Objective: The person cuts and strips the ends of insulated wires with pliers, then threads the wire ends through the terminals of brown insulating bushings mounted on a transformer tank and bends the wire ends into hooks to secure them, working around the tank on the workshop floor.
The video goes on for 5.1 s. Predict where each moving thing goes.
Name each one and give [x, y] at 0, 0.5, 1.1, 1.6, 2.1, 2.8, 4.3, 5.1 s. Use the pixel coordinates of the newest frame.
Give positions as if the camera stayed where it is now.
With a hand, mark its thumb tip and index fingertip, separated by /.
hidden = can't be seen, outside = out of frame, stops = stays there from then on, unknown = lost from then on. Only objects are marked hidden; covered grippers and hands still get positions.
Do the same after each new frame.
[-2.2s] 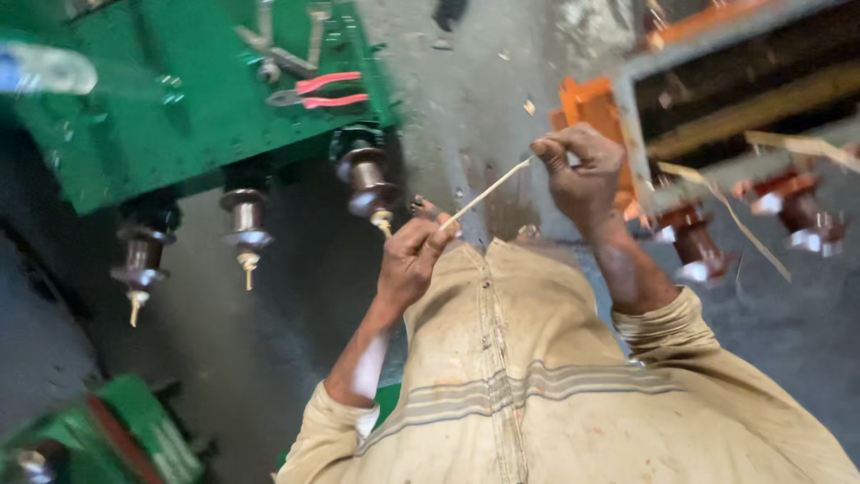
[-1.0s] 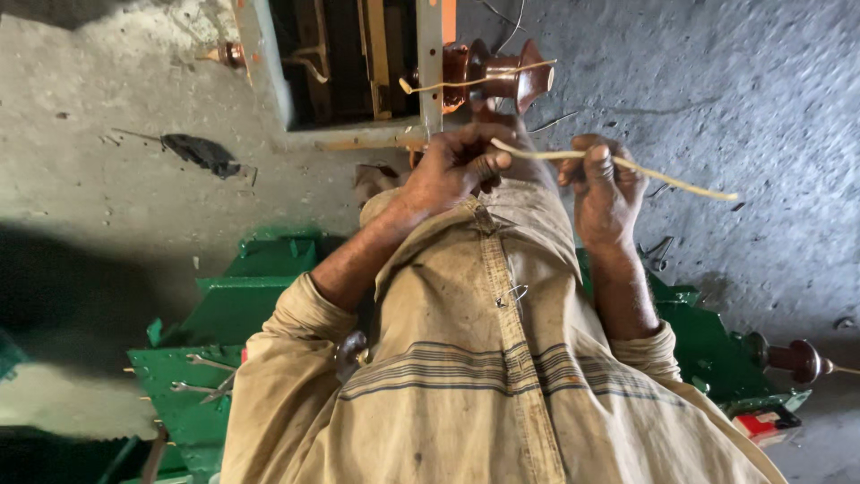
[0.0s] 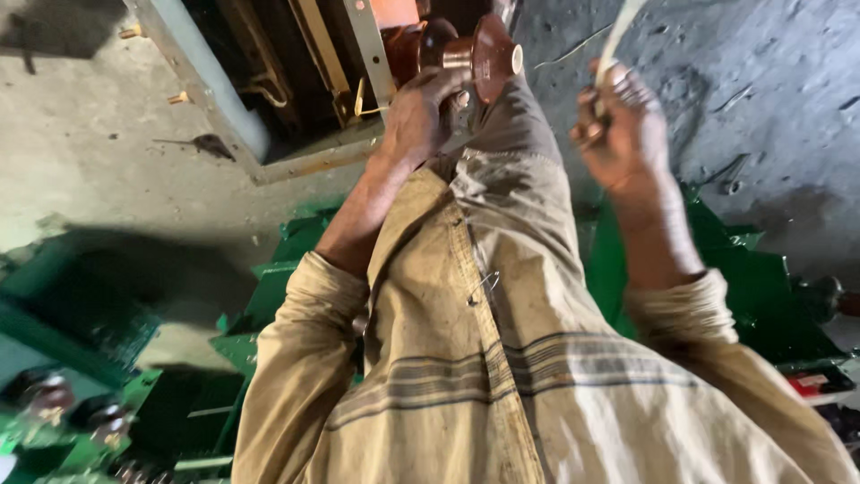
cream insulating sleeve: [621, 27] [545, 59] [574, 50] [566, 65] [552, 70] [580, 62] [441, 84] [408, 102]
thin copper lead wire: [380, 109] [373, 116] [376, 116] [380, 109] [379, 101] [382, 94] [368, 94] [360, 82]
left hand: [457, 99]/[471, 71] [450, 116]/[451, 106] [456, 115]/[456, 101] [466, 112]/[465, 95] [469, 101]/[466, 85] [474, 97]/[473, 79] [368, 93]/[349, 55] [380, 77]/[366, 63]
right hand: [617, 74]/[601, 67] [550, 110]/[540, 69] [523, 102]/[533, 87] [513, 97]/[527, 75] [517, 83]/[514, 78] [480, 95]/[487, 83] [374, 88]/[380, 75] [371, 116]/[379, 96]

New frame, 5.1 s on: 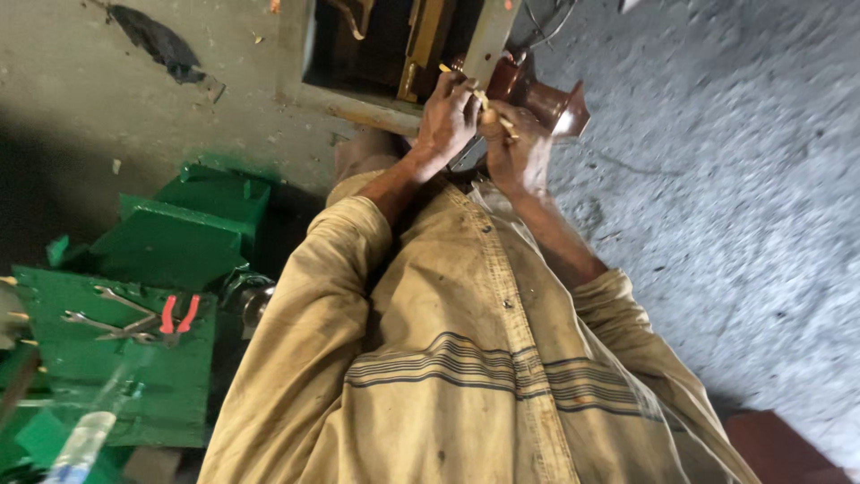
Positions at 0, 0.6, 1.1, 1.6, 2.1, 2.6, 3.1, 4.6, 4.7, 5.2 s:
cream insulating sleeve: [500, 118] [474, 100] [474, 100] [474, 100] [474, 100] [478, 127] [453, 124] [425, 148] [424, 148] [430, 126]
thin copper lead wire: [461, 78] hidden hidden hidden hidden hidden [509, 176] [481, 197] [477, 195] [490, 181]
red-handled pliers: [176, 321] [176, 321] [176, 321] [191, 318] [334, 240] [588, 169] [576, 178] [476, 221] [471, 222] [540, 275]
left hand: [485, 84]/[482, 66] [453, 112]/[443, 71] [137, 331]/[179, 332] [171, 309]/[198, 303] [353, 256]/[342, 246] [500, 156]/[505, 125] [496, 182]/[523, 164] [486, 216]/[481, 201] [484, 222]/[465, 202] [486, 205]/[457, 181]
right hand: [482, 112]/[490, 99] [460, 123]/[460, 100] [465, 165]/[481, 129] [386, 218]/[382, 177] [361, 279]/[354, 250] [524, 196]/[543, 187] [513, 185]/[520, 179] [444, 238]/[456, 241] [442, 237]/[450, 247] [518, 263]/[512, 256]

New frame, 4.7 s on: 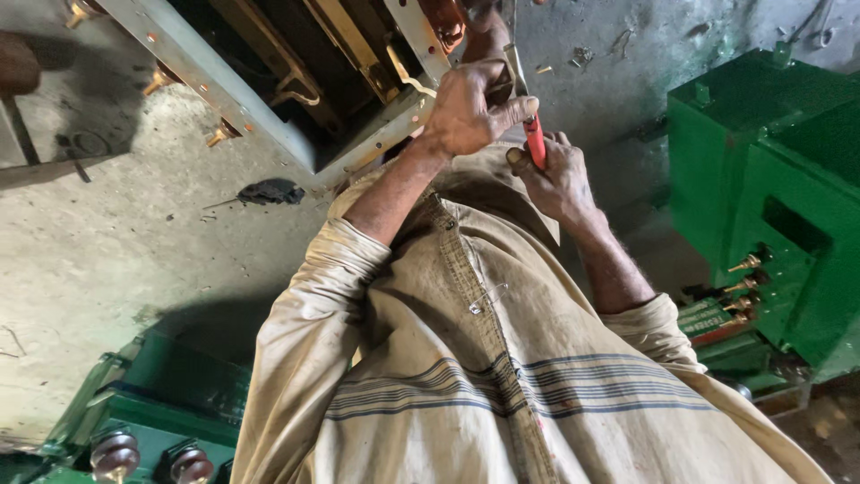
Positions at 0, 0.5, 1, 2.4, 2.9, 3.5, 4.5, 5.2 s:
cream insulating sleeve: [426, 90] [405, 70] [404, 71] [403, 91] [413, 76] [424, 86] [428, 92] [431, 87]
thin copper lead wire: [501, 86] [493, 64] [481, 76] [470, 118] [512, 91] [525, 93] [516, 122] [512, 137]
red-handled pliers: [528, 113] [665, 91] [537, 73] [537, 70] [605, 67] [576, 138] [599, 168] [592, 184]
left hand: [532, 106]/[498, 103] [511, 92]/[461, 100] [493, 108]/[454, 103] [461, 132]/[464, 125] [499, 113]/[505, 77] [525, 111]/[524, 77] [518, 145]/[523, 91] [514, 156]/[510, 126]
right hand: [511, 155]/[531, 154] [622, 104]/[610, 102] [502, 131]/[500, 124] [491, 113]/[488, 102] [554, 121]/[569, 110] [538, 179]/[565, 147] [610, 220]/[618, 212] [644, 193]/[623, 218]

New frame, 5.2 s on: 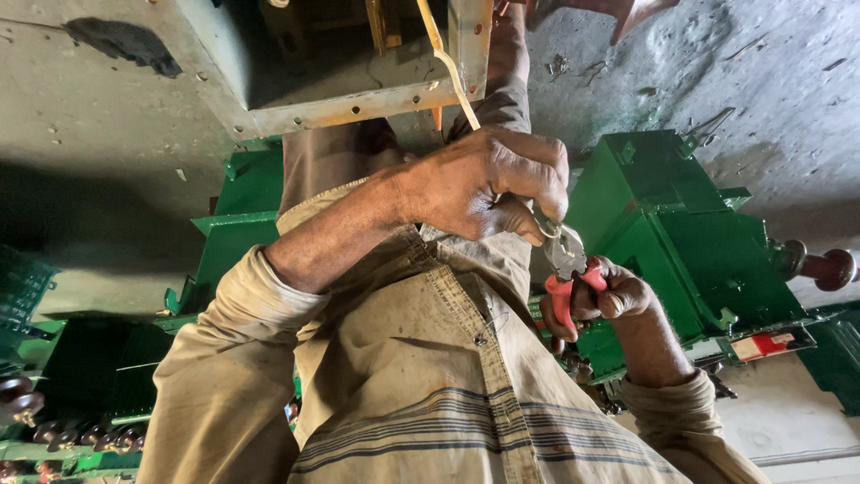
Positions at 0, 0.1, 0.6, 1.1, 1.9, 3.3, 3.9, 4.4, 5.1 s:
cream insulating sleeve: [462, 100] [461, 96] [466, 95] [467, 87] [465, 94] [464, 109] [473, 100] [467, 101] [461, 56]
thin copper lead wire: [547, 229] [549, 227] [579, 202] [581, 205] [564, 214] [546, 227] [551, 224] [554, 219] [583, 143]
red-handled pliers: [570, 269] [571, 267] [569, 245] [561, 246] [560, 250] [569, 246] [564, 230] [569, 224] [694, 124]
left hand: [538, 246]/[553, 221] [541, 243]/[559, 220] [564, 218]/[592, 186] [568, 224]/[585, 189] [554, 231]/[565, 208] [535, 245]/[539, 225] [537, 228]/[559, 219] [542, 228]/[550, 217] [596, 155]/[615, 115]
right hand: [616, 306]/[588, 316] [615, 308]/[593, 317] [536, 288]/[542, 276] [535, 290]/[538, 283] [538, 298]/[541, 277] [545, 278]/[567, 269] [539, 233]/[546, 217] [546, 240]/[558, 221] [643, 179]/[636, 178]

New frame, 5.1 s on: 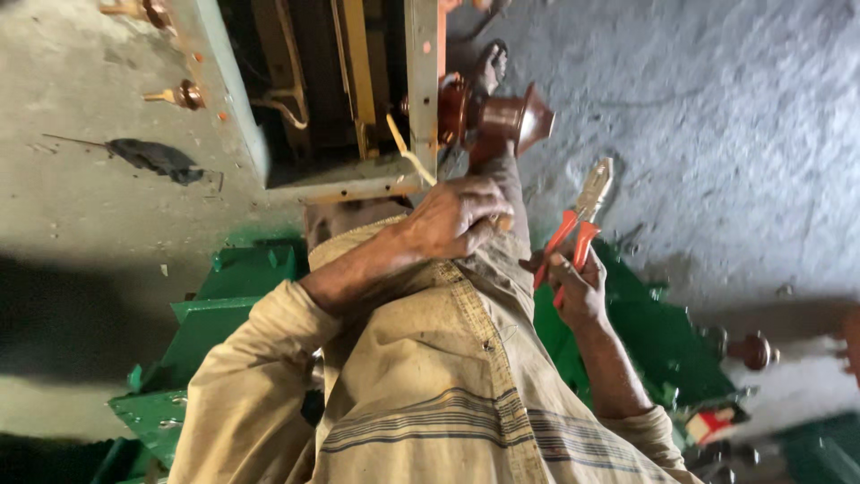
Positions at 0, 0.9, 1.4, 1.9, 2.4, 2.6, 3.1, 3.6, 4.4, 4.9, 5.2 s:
cream insulating sleeve: [421, 169] [451, 183] stops
thin copper lead wire: [500, 221] [493, 203] stops
red-handled pliers: [582, 219] outside outside [572, 33] outside outside outside [647, 65] [642, 65] [625, 103] [617, 113]
cream-sleeved lead wire: hidden [410, 0] [433, 21] [454, 29] [448, 26] [450, 31] [454, 16] [476, 12] [479, 22] [473, 33] [471, 34]
left hand: [511, 231]/[519, 204] outside outside [585, 25]/[533, 12] [560, 23]/[493, 30] [522, 16]/[499, 30] [552, 11]/outside [581, 2]/outside [583, 18]/outside [563, 47]/outside [551, 50]/[560, 8]
right hand: [556, 257]/[552, 257] [573, 75]/[595, 35] [546, 55]/[572, 25] [558, 82]/[562, 90] [666, 18]/[639, 15] [568, 6]/outside [621, 16]/outside [600, 116]/[638, 75] [608, 98]/[637, 82] [629, 164]/[616, 140] [674, 144]/[640, 154]

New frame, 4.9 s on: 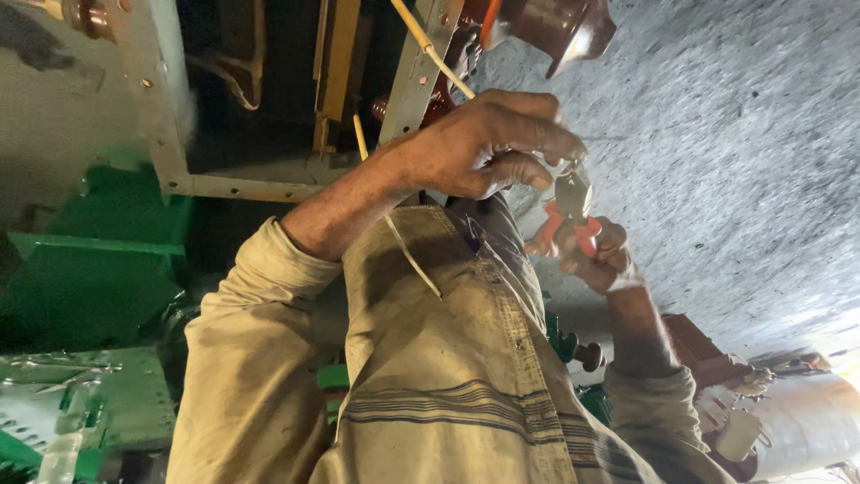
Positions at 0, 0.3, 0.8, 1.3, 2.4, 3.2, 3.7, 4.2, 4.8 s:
red-handled pliers: [572, 212] [564, 224] [563, 235] [562, 225] [550, 233] [560, 233] [560, 188] [694, 91] outside
cream-sleeved lead wire: [462, 87] [459, 88] [460, 88] [474, 104] [463, 102] [463, 97] [445, 73] outside outside
left hand: [544, 190]/[578, 151] [534, 198]/[553, 154] [536, 201]/[551, 166] [555, 202]/[569, 172] [549, 201]/[560, 171] [535, 192]/[545, 176] [535, 162]/[550, 136] unknown
right hand: [558, 266]/[555, 241] [597, 275]/[570, 267] [601, 256]/[578, 285] [527, 262]/[529, 255] [519, 274]/[524, 264] [557, 281]/[566, 273] [546, 229]/[548, 211] [670, 135]/[681, 129] outside

